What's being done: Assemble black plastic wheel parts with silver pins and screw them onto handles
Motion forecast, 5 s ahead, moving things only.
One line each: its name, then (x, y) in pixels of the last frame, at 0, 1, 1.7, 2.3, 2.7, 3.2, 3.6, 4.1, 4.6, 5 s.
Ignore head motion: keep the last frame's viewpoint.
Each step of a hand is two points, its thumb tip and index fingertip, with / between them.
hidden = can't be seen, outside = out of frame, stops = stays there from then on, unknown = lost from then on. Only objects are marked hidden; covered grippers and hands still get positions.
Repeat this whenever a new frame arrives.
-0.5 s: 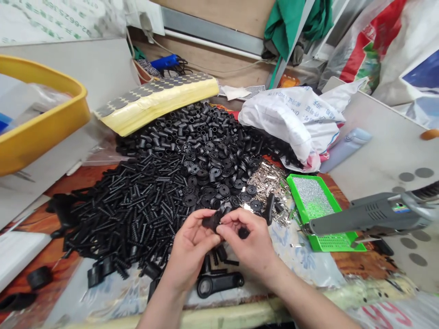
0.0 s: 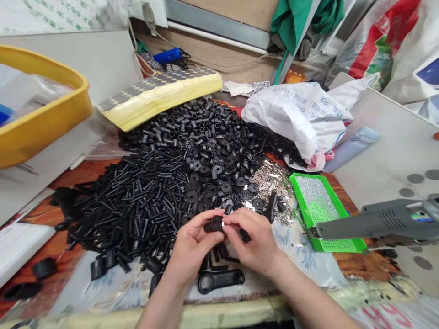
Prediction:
black plastic wheel part: (215, 225) (217, 227) (215, 225) (216, 225) (217, 224) (226, 221) (223, 221) (225, 224) (228, 226) (226, 230)
left hand: (226, 231)/(223, 212) (223, 235)/(227, 217) (222, 234)/(227, 217) (222, 232)/(226, 216) (224, 233)/(226, 213) (221, 222)/(220, 220) (221, 225)/(218, 222) (219, 225)/(222, 223) (224, 224)/(225, 226) (225, 221)/(222, 229)
right hand: (227, 226)/(221, 228) (228, 224)/(227, 233) (229, 225)/(225, 234) (230, 224)/(226, 232) (230, 223)/(228, 231) (229, 232)/(228, 208) (219, 230)/(224, 217) (228, 229)/(220, 215) (230, 231)/(225, 216) (230, 235)/(222, 219)

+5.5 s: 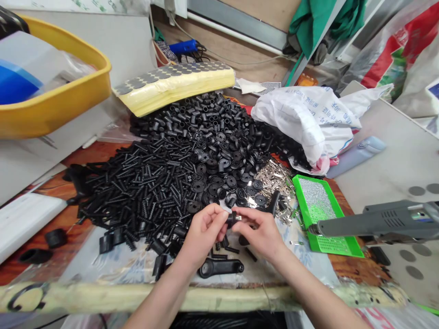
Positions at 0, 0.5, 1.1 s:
black plastic wheel part: (231, 219) (232, 216) (241, 214)
small silver pin: (238, 218) (241, 215) (245, 211)
right hand: (229, 227)/(229, 208) (232, 219)/(230, 213) (252, 214)/(240, 202)

